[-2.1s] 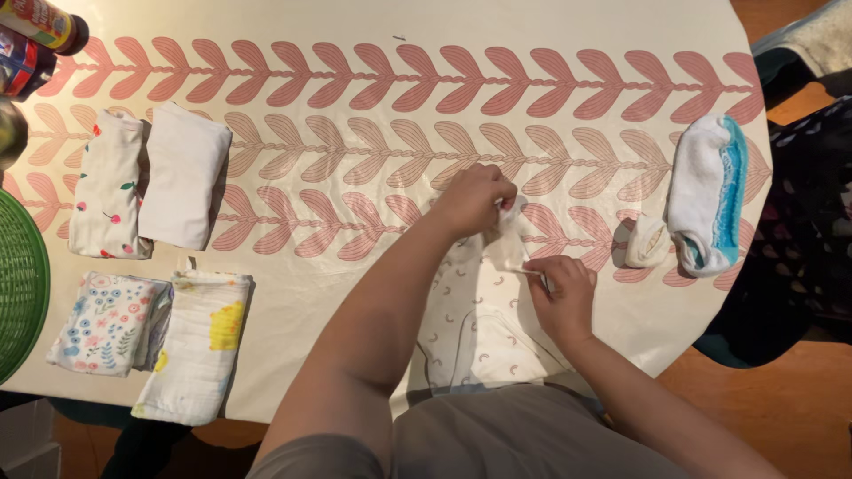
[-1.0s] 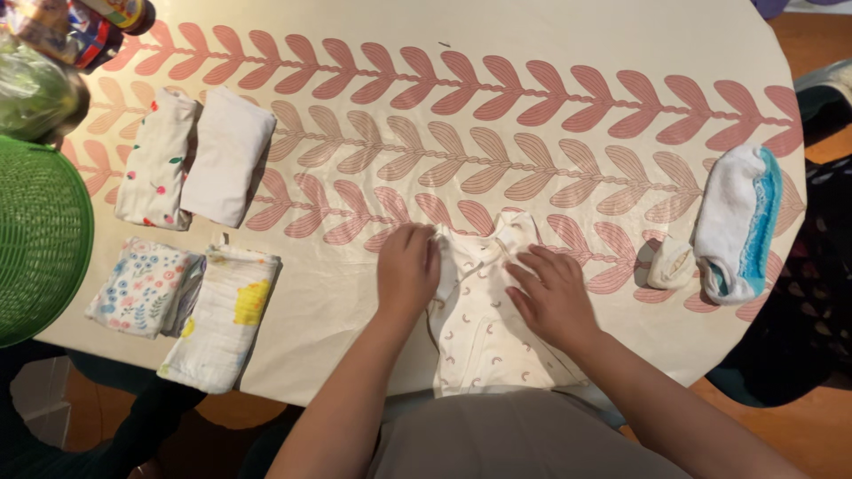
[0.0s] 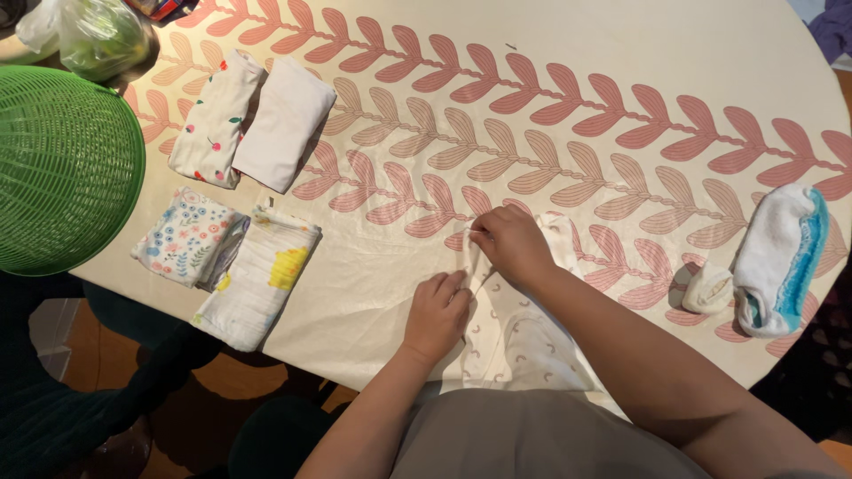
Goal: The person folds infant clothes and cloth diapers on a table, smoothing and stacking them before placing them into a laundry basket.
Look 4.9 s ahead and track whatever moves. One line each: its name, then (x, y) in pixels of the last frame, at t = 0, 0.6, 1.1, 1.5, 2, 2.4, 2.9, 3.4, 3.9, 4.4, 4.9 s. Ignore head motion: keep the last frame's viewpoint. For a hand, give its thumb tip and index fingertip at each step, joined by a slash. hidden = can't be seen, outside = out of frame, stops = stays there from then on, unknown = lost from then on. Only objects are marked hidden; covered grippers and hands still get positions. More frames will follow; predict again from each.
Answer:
white baby shirt with small arch print: (516, 333) (521, 319) (522, 313) (531, 340) (532, 305) (539, 301) (537, 302) (525, 307) (508, 356) (493, 323) (492, 328)
left hand: (468, 304)/(469, 295) (458, 390)/(478, 376) (474, 391)/(494, 371) (489, 394)/(494, 382) (473, 271)/(471, 284) (529, 340)/(529, 298) (529, 332)/(527, 280) (513, 339)/(512, 331) (488, 412)/(497, 385) (465, 316)/(465, 321) (465, 316)/(472, 333)
right hand: (472, 237)/(477, 231) (577, 400)/(555, 369) (586, 391)/(561, 368) (606, 391)/(592, 356) (580, 262)/(603, 234) (571, 264)/(586, 239) (549, 314)/(556, 289) (570, 353)/(551, 332) (563, 397)/(551, 372) (512, 289)/(527, 290) (492, 387)/(482, 332)

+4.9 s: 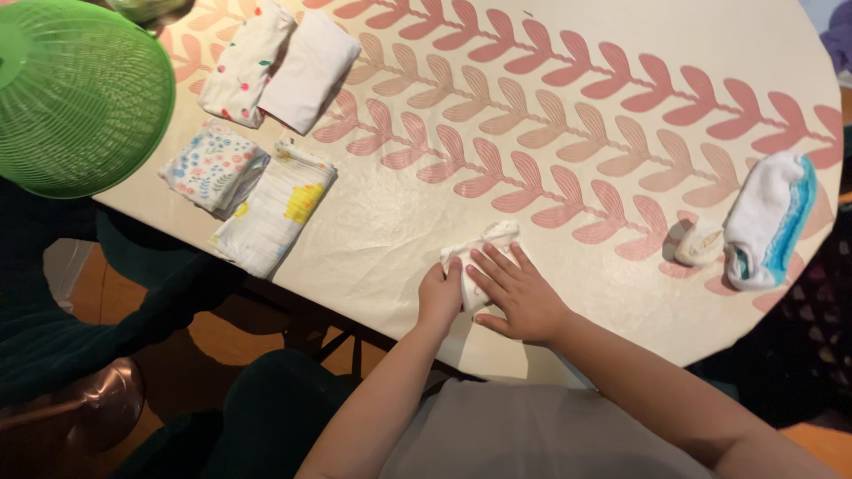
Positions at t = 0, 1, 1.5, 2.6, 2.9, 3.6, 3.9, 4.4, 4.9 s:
white baby shirt with small arch print: (481, 266) (348, 259) (223, 162) (192, 157) stops
left hand: (455, 258)/(462, 276) (355, 261)/(355, 254) (227, 178)/(239, 185) (267, 166)/(227, 133) (456, 206)/(447, 147) outside outside outside outside
right hand: (477, 320)/(471, 266) (387, 228)/(397, 199) (280, 129)/(286, 119) (311, 181)/(299, 135) (534, 247)/(566, 213) outside outside outside outside

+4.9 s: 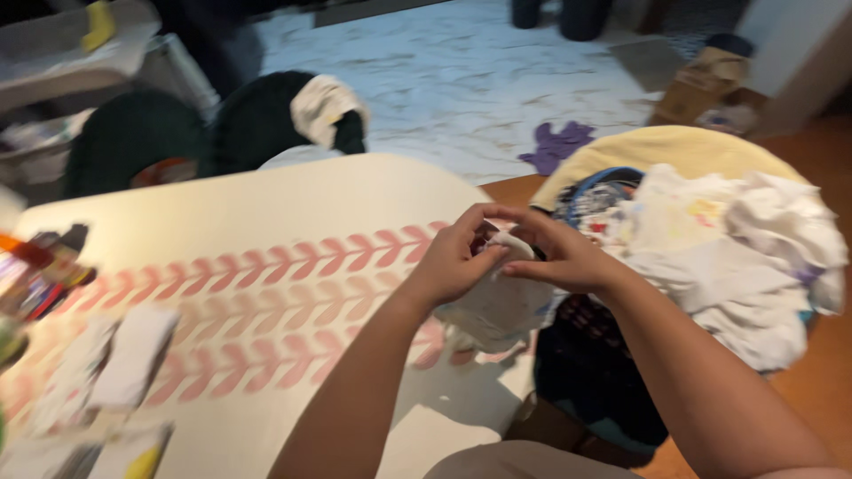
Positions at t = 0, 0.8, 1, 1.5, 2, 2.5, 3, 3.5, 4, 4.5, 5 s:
white muslin cloth with blue whale print: (495, 299) (346, 351) (354, 380) (316, 325) (346, 410) (352, 413) (355, 401) stops
left hand: (501, 250)/(506, 217) (348, 373)/(338, 321) (336, 388)/(311, 315) (270, 380)/(268, 367) (316, 450)/(307, 445) (304, 401)/(298, 405) (299, 378)/(295, 379) (317, 416)/(296, 409) (319, 455)/(307, 423) (347, 443)/(322, 397) (324, 463)/(332, 443)
right hand: (509, 270)/(493, 217) (341, 325)/(333, 316) (348, 315)/(341, 314) (399, 327)/(394, 315) (402, 416)/(408, 398) (402, 377)/(412, 376) (395, 354)/(403, 344) (323, 419)/(317, 384) (326, 422)/(319, 383) (382, 433)/(384, 384) (415, 429)/(402, 418)

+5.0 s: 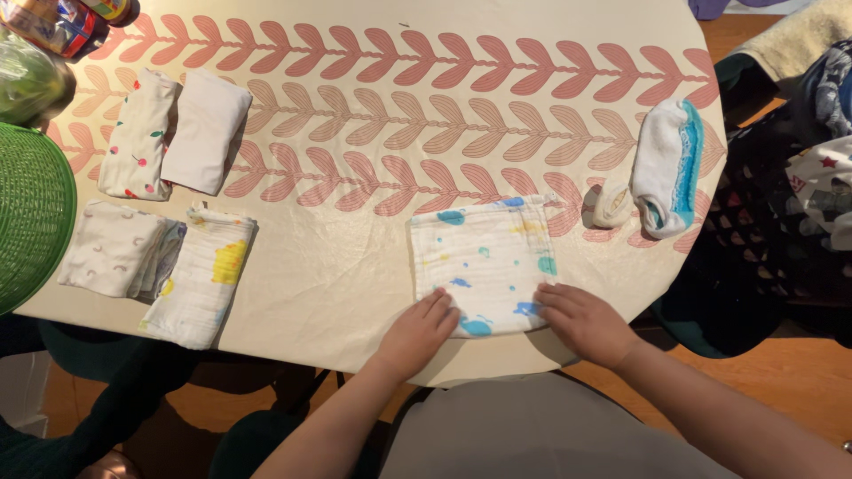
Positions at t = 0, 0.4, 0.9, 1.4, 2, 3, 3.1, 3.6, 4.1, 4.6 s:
white muslin cloth with blue whale print: (483, 267) (498, 256) (489, 257) (495, 260) (475, 267) (201, 258) (192, 253) stops
left hand: (442, 328)/(452, 311) (432, 269)/(432, 259) (429, 243)/(419, 234) (496, 276)/(490, 238) (436, 268)/(434, 253) (198, 294)/(157, 286) (219, 286)/(175, 270) (255, 267)/(206, 247) (648, 246)/(652, 181) outside
right hand: (551, 322)/(539, 308) (575, 241)/(571, 221) (541, 234)/(553, 209) (528, 242)/(533, 215) (512, 269)/(501, 228) (214, 191)/(203, 163) (216, 208)/(194, 179) (258, 242)/(233, 197) (752, 241)/(814, 209) outside

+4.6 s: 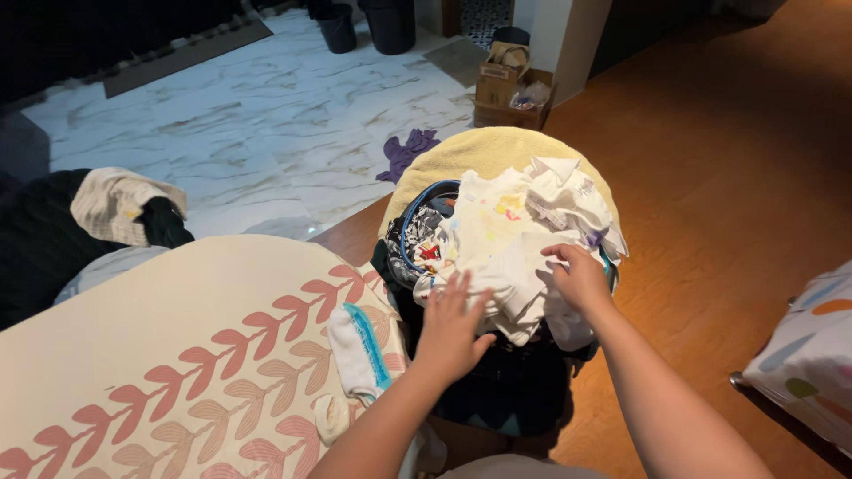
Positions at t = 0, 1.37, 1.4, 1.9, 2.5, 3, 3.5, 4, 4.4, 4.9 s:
white baby pants: (552, 293) (518, 271) (521, 272) (514, 368) (317, 478) outside outside outside outside outside
left hand: (490, 339)/(487, 290) (540, 298)/(543, 289) (555, 312)/(559, 299) outside (269, 473)/(236, 445) outside outside outside outside outside
right hand: (557, 266)/(547, 254) (511, 297)/(506, 295) (511, 296)/(505, 294) (468, 303)/(448, 300) (349, 451)/(328, 436) outside (370, 415)/(372, 392) outside (314, 436)/(302, 436) outside

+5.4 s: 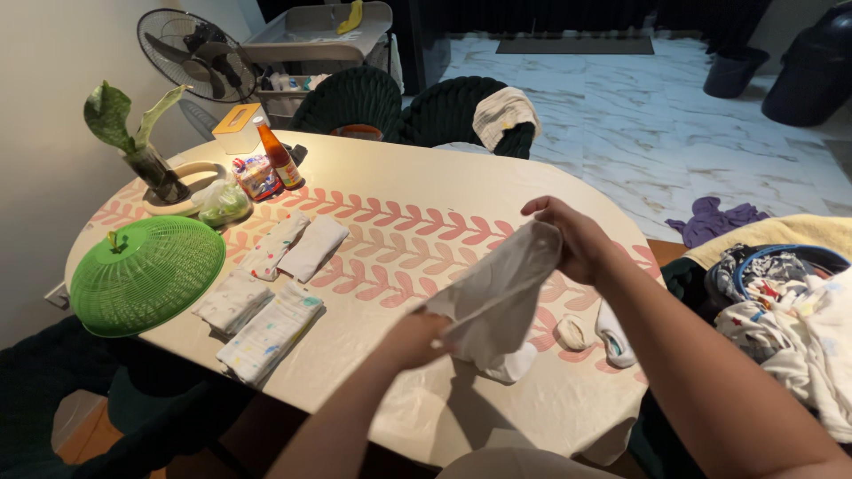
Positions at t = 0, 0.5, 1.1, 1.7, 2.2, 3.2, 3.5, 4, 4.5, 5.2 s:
white baby pants: (495, 303) (472, 282) (444, 214) (429, 292) (429, 187) (373, 308) (368, 314) (384, 315) (385, 299) (426, 346)
left hand: (456, 349)/(454, 324) (390, 289)/(403, 292) (336, 199)/(342, 187) (312, 240)/(311, 247) (344, 163)/(349, 161) (320, 397)/(316, 382) (303, 340)/(296, 336) (319, 311)/(309, 301) (310, 314)/(310, 294) (349, 404)/(353, 391)
right hand: (535, 225)/(528, 213) (549, 229)/(547, 232) (535, 129)/(558, 121) (530, 237)/(536, 245) (550, 197)/(562, 183) (496, 362)/(495, 346) (477, 322)/(484, 323) (423, 228)/(403, 220) (478, 223)/(480, 222) (541, 374)/(530, 361)

